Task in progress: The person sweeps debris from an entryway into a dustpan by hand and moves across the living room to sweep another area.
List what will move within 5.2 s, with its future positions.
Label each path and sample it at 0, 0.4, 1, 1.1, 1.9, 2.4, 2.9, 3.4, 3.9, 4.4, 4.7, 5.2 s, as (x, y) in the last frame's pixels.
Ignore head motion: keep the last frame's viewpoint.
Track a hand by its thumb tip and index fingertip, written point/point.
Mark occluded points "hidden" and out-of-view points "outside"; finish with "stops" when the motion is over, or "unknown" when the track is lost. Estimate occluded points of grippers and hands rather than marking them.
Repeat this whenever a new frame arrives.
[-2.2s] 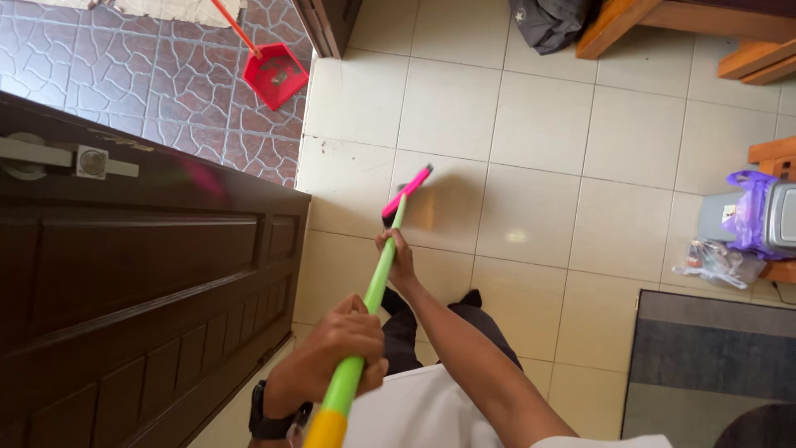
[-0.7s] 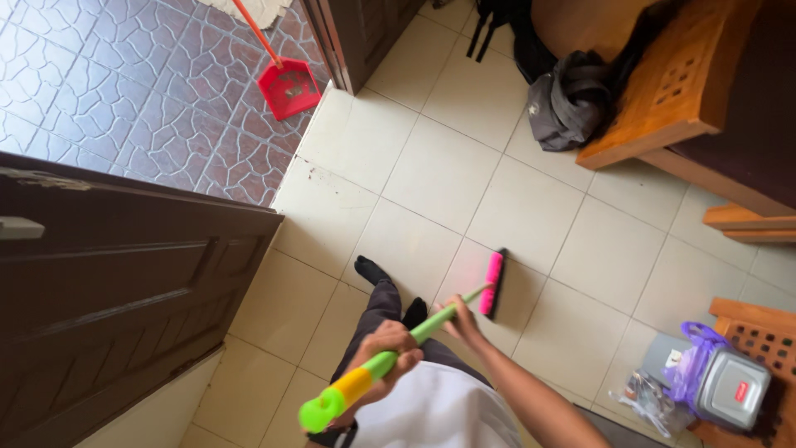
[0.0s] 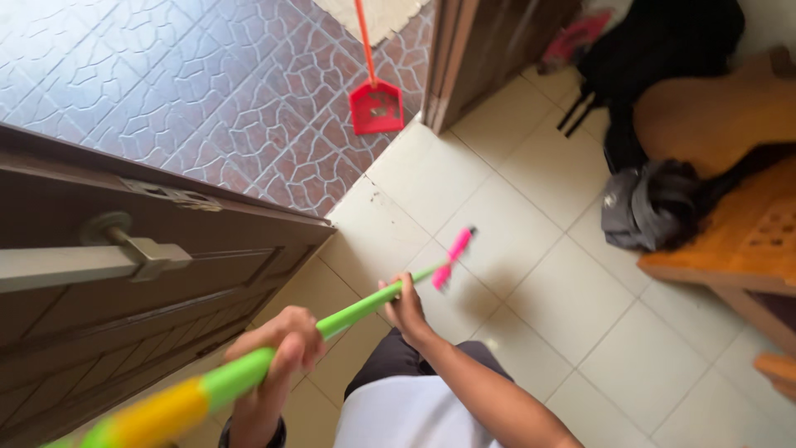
green-handled broom with pink head: (379, 299) (365, 270) (408, 236) (454, 235) (438, 198) (501, 161) (375, 166) (391, 189) (379, 181) (388, 172) (474, 155) (537, 116)
left hand: (296, 342)/(305, 362) (343, 293)/(330, 305) (373, 264)/(375, 284) (421, 239)/(428, 258) (493, 213)/(482, 231) (500, 157)/(503, 166) (398, 160)/(390, 174) (379, 167)/(374, 186) (381, 191)/(371, 211) (434, 168)/(421, 184) (451, 137)/(459, 154) (557, 100)/(551, 109)
right hand: (381, 286)/(392, 286) (369, 255)/(378, 256) (417, 240)/(413, 227) (462, 242)/(460, 228) (416, 213)/(421, 204) (494, 161)/(497, 149) (366, 180)/(369, 172) (391, 205)/(397, 200) (378, 204)/(384, 194) (378, 197)/(379, 188) (488, 173)/(476, 163) (519, 129)/(514, 115)

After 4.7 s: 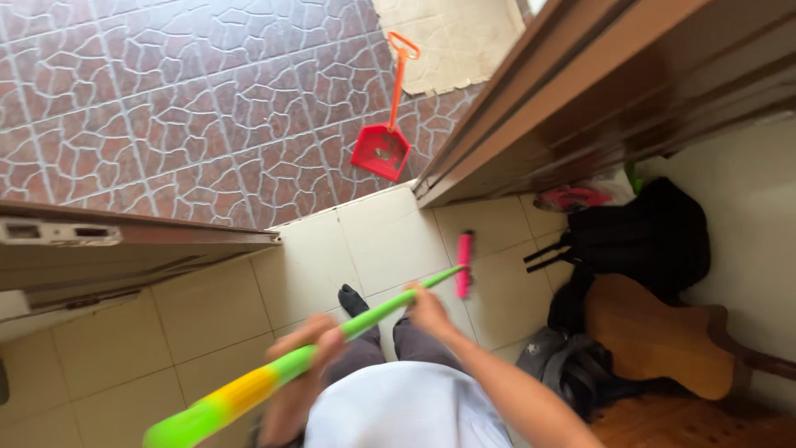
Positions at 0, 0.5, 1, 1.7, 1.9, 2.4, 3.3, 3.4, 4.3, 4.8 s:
green-handled broom with pink head: (388, 307) (471, 291) (351, 277) (279, 233) (245, 228) (254, 229) (271, 144) (266, 139) (229, 99) (237, 86)
left hand: (336, 331)/(338, 346) (472, 317)/(465, 321) (361, 358)/(331, 367) (262, 281)/(226, 289) (209, 303)/(164, 313) (220, 248)/(187, 250) (233, 132)/(240, 157) (221, 121)/(230, 147) (223, 84)/(207, 81) (202, 31)/(187, 33)
right hand: (411, 306)/(406, 291) (464, 275)/(468, 259) (343, 273)/(351, 261) (287, 227)/(295, 221) (259, 219)/(269, 215) (262, 238)/(271, 235) (283, 171)/(282, 147) (279, 164)/(279, 143) (230, 124)/(238, 118) (249, 121)/(256, 116)

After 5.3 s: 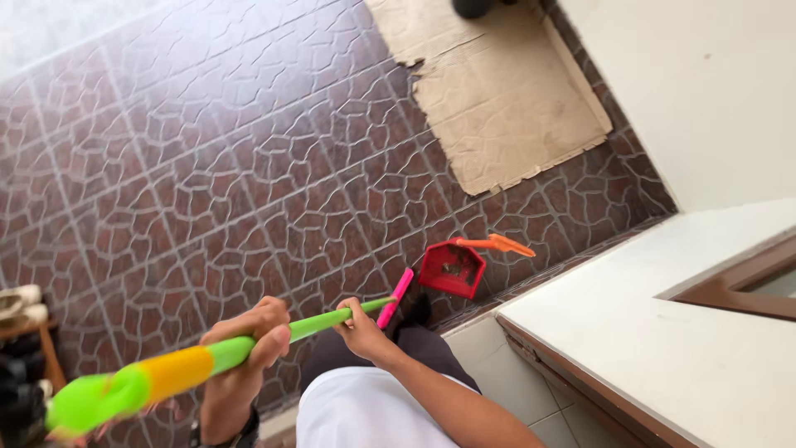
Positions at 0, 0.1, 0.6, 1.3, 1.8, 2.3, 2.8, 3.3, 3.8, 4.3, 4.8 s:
green-handled broom with pink head: (323, 321) (339, 312) (234, 288) (133, 259) (130, 255) (127, 252) (262, 294) (195, 299) (221, 250) (272, 331) (229, 370)
red dustpan with orange handle: (453, 265) (453, 265) (453, 261) (386, 219) (330, 203) (341, 197) (341, 197) (341, 197) (341, 197) (341, 197) (331, 182)
left hand: (288, 330)/(278, 350) (308, 308)/(301, 326) (191, 302)/(177, 324) (102, 280)/(90, 287) (95, 284)/(83, 285) (93, 261)/(91, 269) (163, 308)/(175, 310) (73, 327)/(74, 324) (142, 241)/(139, 244) (270, 130)/(275, 104) (275, 86)/(288, 82)
right hand: (335, 325)/(341, 312) (343, 316)/(349, 303) (484, 235)/(504, 233) (309, 163)/(315, 162) (253, 149)/(257, 144) (264, 289)/(267, 261) (317, 289)/(334, 281) (254, 289)/(259, 290) (262, 248)/(271, 260) (276, 290)/(282, 295) (238, 358)/(236, 361)

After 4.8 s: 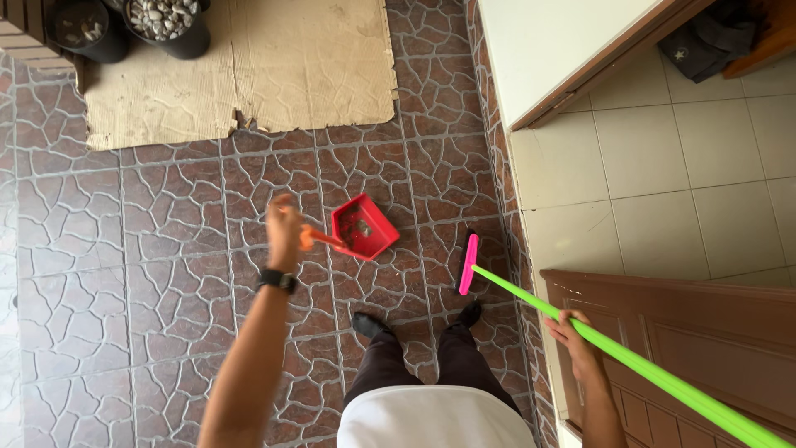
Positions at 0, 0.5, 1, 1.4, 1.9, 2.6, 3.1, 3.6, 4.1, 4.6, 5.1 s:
green-handled broom with pink head: (570, 322) (570, 341) (576, 369) (576, 387) (492, 425) (395, 406) (418, 381) (423, 372) (392, 409) (422, 431) (364, 354)
red dustpan with orange handle: (358, 230) (287, 236) (268, 236) stops
left hand: (292, 209)/(289, 197) (212, 201)/(208, 200) (148, 219)/(123, 184) (167, 247)/(125, 222) outside/(506, 447) outside outside/(408, 442) (421, 434)/(415, 427) outside outside (328, 403)/(316, 402)
right hand: (560, 312)/(559, 318) (566, 335)/(563, 339) (564, 354)/(560, 358) (556, 364)/(554, 367) (483, 389)/(489, 389) (392, 367)/(401, 369) (412, 351)/(423, 341) (414, 338)/(442, 314) (382, 369)/(392, 364) (412, 398)/(421, 398) (370, 330)/(378, 333)

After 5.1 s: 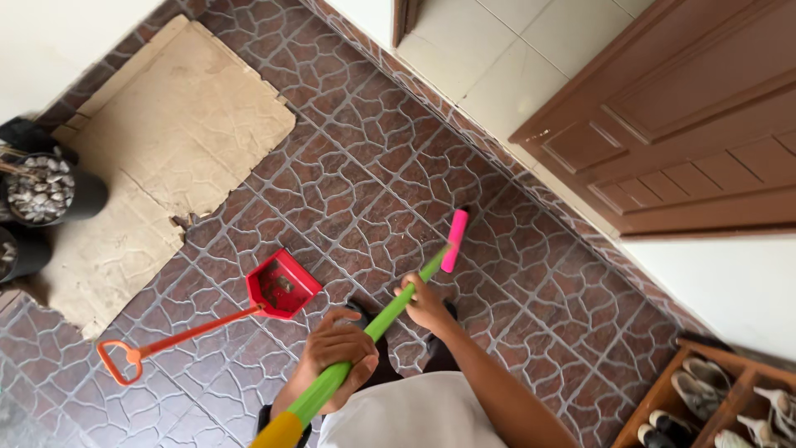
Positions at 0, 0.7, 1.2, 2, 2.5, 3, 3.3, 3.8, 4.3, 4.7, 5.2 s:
green-handled broom with pink head: (393, 309) (397, 321) (431, 322) (432, 361) (386, 328) (431, 350) (516, 402) (480, 357) (502, 381) (490, 377) (436, 285)
left hand: (372, 360)/(362, 366) (381, 356)/(370, 356) (413, 353)/(407, 351) (412, 365)/(414, 365) (376, 351)/(357, 344) (402, 381)/(390, 372) (516, 434)/(510, 429) (536, 428)/(517, 429) (511, 418)/(505, 417) (487, 415)/(484, 408) (280, 324)/(282, 286)
right hand: (395, 291)/(404, 288) (399, 305)/(401, 297) (439, 307)/(449, 297) (434, 362)/(443, 351) (384, 312)/(390, 316) (434, 341)/(441, 334) (507, 385)/(518, 374) (451, 320)/(456, 320) (495, 374)/(499, 361) (478, 352)/(487, 346) (427, 268)/(433, 269)

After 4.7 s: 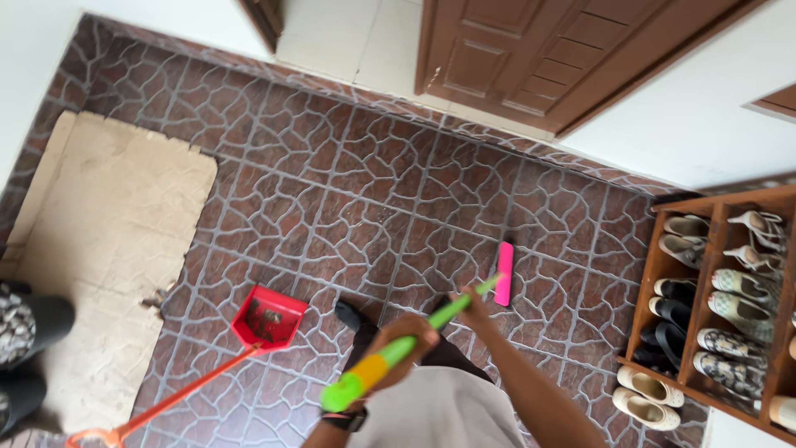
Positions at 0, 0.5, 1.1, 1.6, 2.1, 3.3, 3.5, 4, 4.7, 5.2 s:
green-handled broom with pink head: (449, 311) (380, 251) (475, 232) (478, 255) (494, 307) (421, 266) (391, 264) (344, 288) (304, 301) (288, 317)
red dustpan with orange handle: (266, 322) (266, 322) (254, 321) (230, 283) (247, 231) stops
left hand: (431, 343)/(427, 339) (218, 347)/(203, 311) (84, 411)/(97, 417) (86, 273)/(92, 280) (83, 210)/(77, 209) (418, 296)/(408, 289) (381, 293)/(374, 299) (319, 335)/(314, 344) (275, 340)/(276, 348) (256, 350)/(262, 362)
right hand: (446, 295)/(452, 285) (364, 239)/(372, 238) (455, 216)/(459, 222) (455, 236)/(459, 239) (474, 282)/(479, 284) (424, 247)/(430, 235) (389, 249)/(398, 240) (349, 267)/(359, 261) (313, 282)/(325, 278) (299, 298)/(310, 292)

